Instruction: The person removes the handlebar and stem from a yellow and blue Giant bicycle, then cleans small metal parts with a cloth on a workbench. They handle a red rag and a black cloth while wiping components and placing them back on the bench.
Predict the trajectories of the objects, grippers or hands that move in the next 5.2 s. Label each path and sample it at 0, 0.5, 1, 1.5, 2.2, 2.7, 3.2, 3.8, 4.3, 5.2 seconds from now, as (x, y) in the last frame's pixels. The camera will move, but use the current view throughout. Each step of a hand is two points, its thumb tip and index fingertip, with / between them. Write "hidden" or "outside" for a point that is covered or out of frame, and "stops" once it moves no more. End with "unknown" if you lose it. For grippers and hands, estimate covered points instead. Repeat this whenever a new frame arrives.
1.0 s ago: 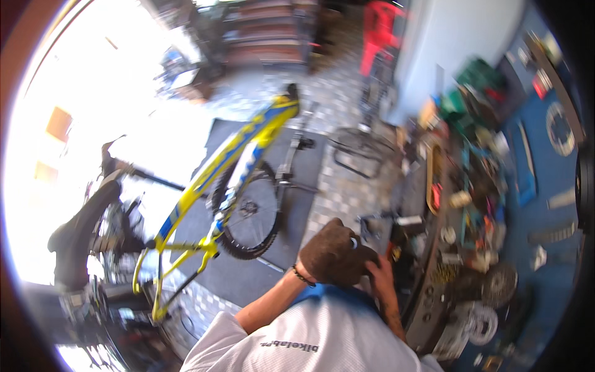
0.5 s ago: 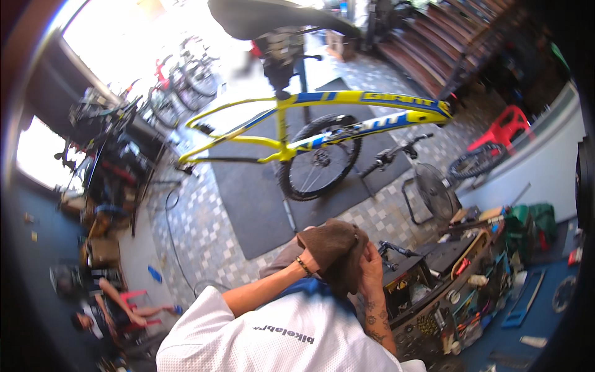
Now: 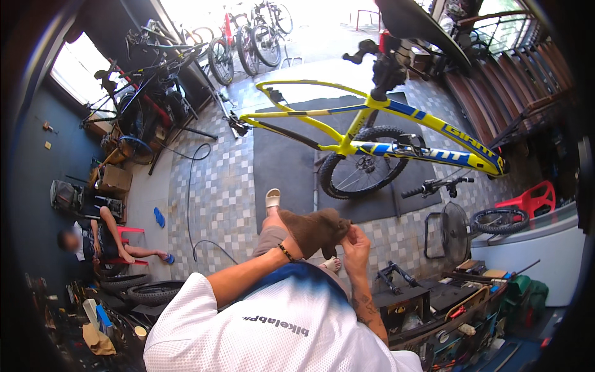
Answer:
dark brown cloth: (313, 232) (213, 177) (178, 128) (223, 63) (270, 16) outside outside outside outside outside
small metal part: (283, 200) (221, 170) (185, 120) (229, 58) (277, 12) hidden hidden hidden hidden outside
left hand: (336, 236)/(335, 230) (222, 176)/(223, 171) (188, 123)/(189, 117) (228, 66)/(236, 60) (277, 16)/(278, 15) outside outside outside outside outside
right hand: (340, 232)/(339, 226) (225, 176)/(223, 172) (188, 122)/(188, 121) (238, 65)/(239, 65) (278, 12)/(280, 12) outside outside outside outside outside

